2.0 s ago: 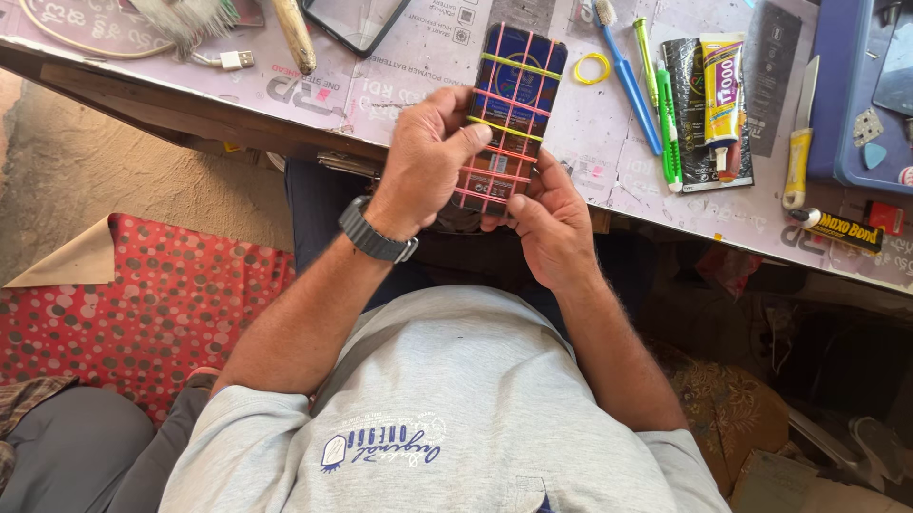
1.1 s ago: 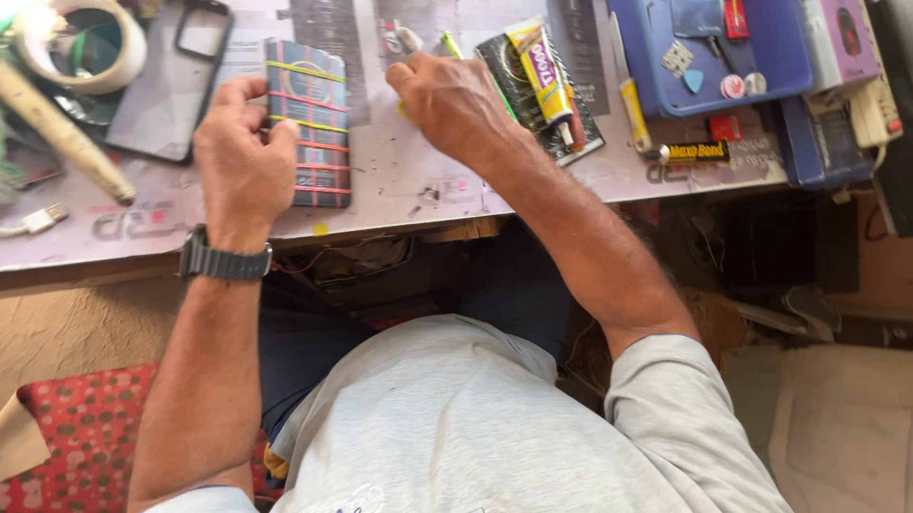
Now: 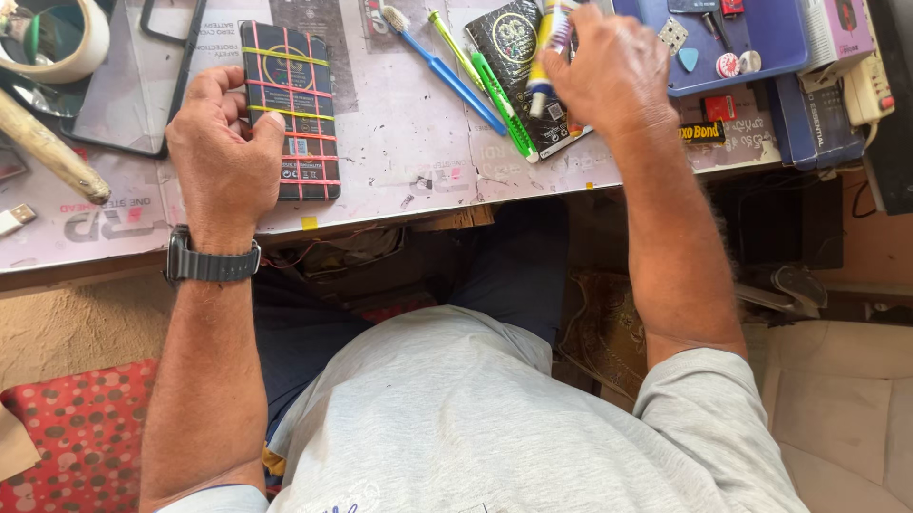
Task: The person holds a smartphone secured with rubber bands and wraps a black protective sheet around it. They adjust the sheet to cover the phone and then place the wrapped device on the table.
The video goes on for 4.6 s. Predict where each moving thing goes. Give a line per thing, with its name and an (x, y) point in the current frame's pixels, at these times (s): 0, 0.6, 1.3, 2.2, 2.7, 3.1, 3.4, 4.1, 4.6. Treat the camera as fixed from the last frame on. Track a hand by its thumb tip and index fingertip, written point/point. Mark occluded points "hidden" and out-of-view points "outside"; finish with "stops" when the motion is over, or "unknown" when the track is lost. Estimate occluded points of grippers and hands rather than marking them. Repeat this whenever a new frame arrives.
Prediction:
yellow and purple T-7000 glue tube: (551, 50) (541, 29) hidden hidden hidden hidden hidden hidden hidden
green utility cutter: (504, 104) (504, 104) (504, 104) (504, 104) (494, 81) (481, 33) (484, 12) outside outside
right hand: (549, 52)/(577, 30) (557, 75)/(570, 35) unknown

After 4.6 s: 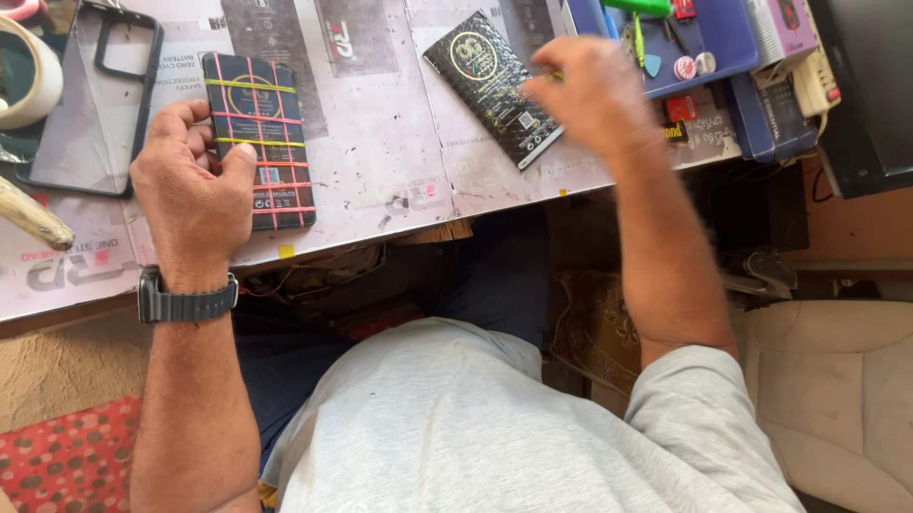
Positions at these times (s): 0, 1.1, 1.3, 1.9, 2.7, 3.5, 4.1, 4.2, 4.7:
smartphone wrapped in rubber bands: (260, 141) (274, 141) (263, 129) (250, 123) (247, 119) (252, 128) (255, 122) (256, 123) (339, 83)
black printed screen protector packet: (494, 90) (371, 97) (369, 122) (326, 139) stops
black and yellow Maxo Bond tube: (671, 133) (671, 133) (671, 133) (671, 133) (697, 46) (650, 62) stops
yellow-handled knife: (590, 84) (590, 84) (590, 84) (590, 84) (590, 84) (577, 81) (607, 5) stops
left hand: (237, 148)/(213, 113) (250, 138)/(211, 104) (239, 136)/(205, 105) (237, 134)/(204, 101) (240, 130)/(199, 93) (250, 140)/(206, 105) (244, 136)/(199, 98) (243, 134)/(194, 91) (270, 92)/(209, 58)
right hand: (534, 91)/(549, 63) (404, 90)/(401, 78) (391, 106)/(395, 83) (580, 130)/(581, 119) (689, 61)/(690, 42) (593, 111)/(604, 109) (520, 78)/(533, 74) (462, 107)/(472, 100) (358, 72)/(344, 59)

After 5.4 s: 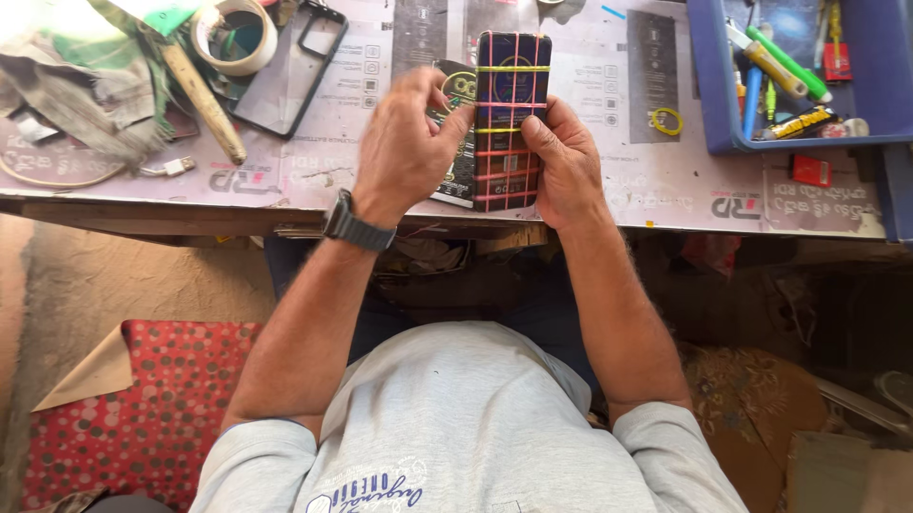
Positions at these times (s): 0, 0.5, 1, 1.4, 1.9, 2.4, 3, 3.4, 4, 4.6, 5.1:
smartphone wrapped in rubber bands: (509, 121) (430, 166) (396, 236) (396, 235) (420, 214) (440, 188) stops
left hand: (468, 115)/(447, 86) (395, 134)/(461, 119) (311, 189)/(417, 199) (302, 195)/(419, 198) (345, 160)/(439, 172) (376, 128)/(465, 149) (378, 128)/(467, 146) (377, 126)/(468, 144) (374, 124)/(464, 138) (373, 132)/(463, 144) (375, 134)/(465, 143)
right hand: (531, 115)/(519, 101) (449, 232)/(442, 168) (440, 332)/(431, 248) (453, 314)/(441, 244) (458, 287)/(439, 245) (463, 265)/(448, 221) (462, 265)/(448, 225) (462, 263)/(448, 221) (460, 258)/(447, 216) (459, 260)/(447, 222) (458, 264)/(445, 231)

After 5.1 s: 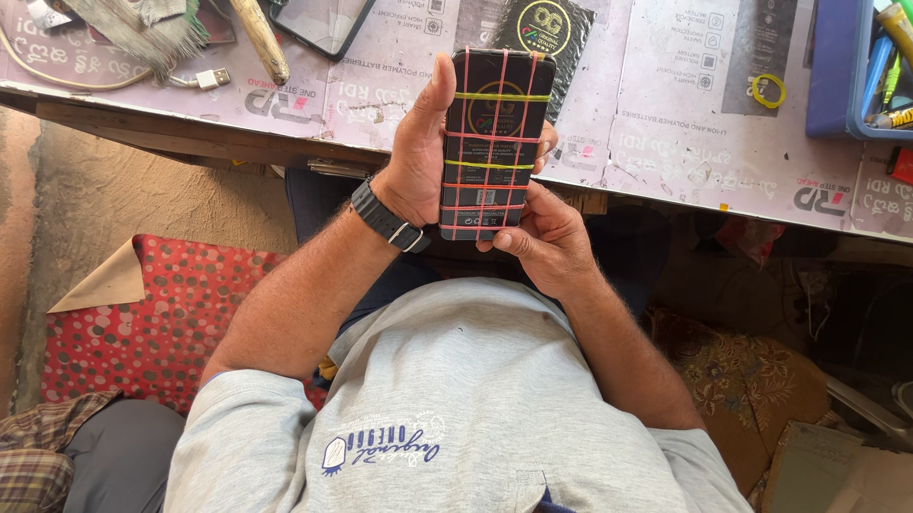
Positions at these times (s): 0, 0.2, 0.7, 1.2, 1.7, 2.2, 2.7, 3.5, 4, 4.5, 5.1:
smartphone wrapped in rubber bands: (495, 145) (494, 146) (480, 160) (461, 177) (448, 171) (443, 175) (452, 171) stops
left hand: (431, 68)/(537, 91) (431, 70)/(536, 92) (404, 78)/(521, 106) (383, 106)/(489, 117) (351, 107)/(487, 121) (344, 109)/(472, 113) (358, 96)/(491, 126) (369, 91)/(485, 110) stops
right hand: (501, 232)/(490, 191) (502, 233)/(489, 193) (508, 259)/(498, 199) (512, 274)/(551, 211) (466, 272)/(509, 199) (464, 276)/(501, 203) (468, 269)/(506, 200) stops

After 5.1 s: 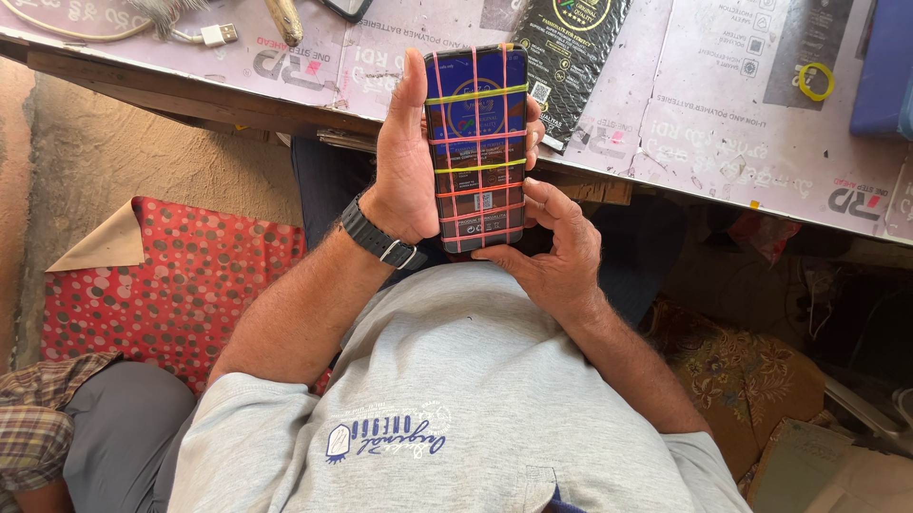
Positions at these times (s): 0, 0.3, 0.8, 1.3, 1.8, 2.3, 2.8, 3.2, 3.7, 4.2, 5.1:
smartphone wrapped in rubber bands: (478, 150) (487, 144) outside outside outside outside outside outside outside outside outside
left hand: (400, 63)/(516, 93) (410, 46)/(530, 82) outside outside outside outside outside outside outside outside outside
right hand: (479, 251)/(525, 183) (484, 246)/(534, 178) (550, 104)/(654, 10) outside outside outside outside outside outside outside outside

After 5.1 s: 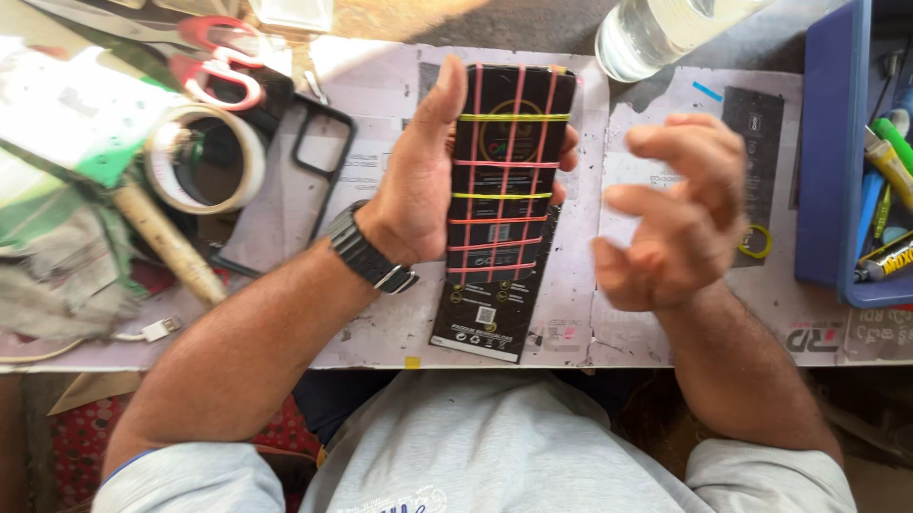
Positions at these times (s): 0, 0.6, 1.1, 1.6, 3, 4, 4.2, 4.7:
smartphone wrapped in rubber bands: (508, 174) (500, 171) (499, 170) (499, 170) (496, 169) (490, 158) (491, 158) (489, 259)
left hand: (438, 65)/(556, 104) (424, 71)/(544, 104) (428, 79)/(539, 108) (425, 73)/(540, 104) (421, 74)/(539, 100) (409, 56)/(531, 90) (407, 58)/(530, 90) (367, 167)/(538, 167)
right hand: (598, 231)/(621, 181) (538, 245)/(553, 213) (528, 243)/(542, 197) (523, 248)/(537, 195) (541, 246)/(564, 188) (544, 235)/(563, 200) (545, 230)/(566, 197) (553, 292)/(604, 214)

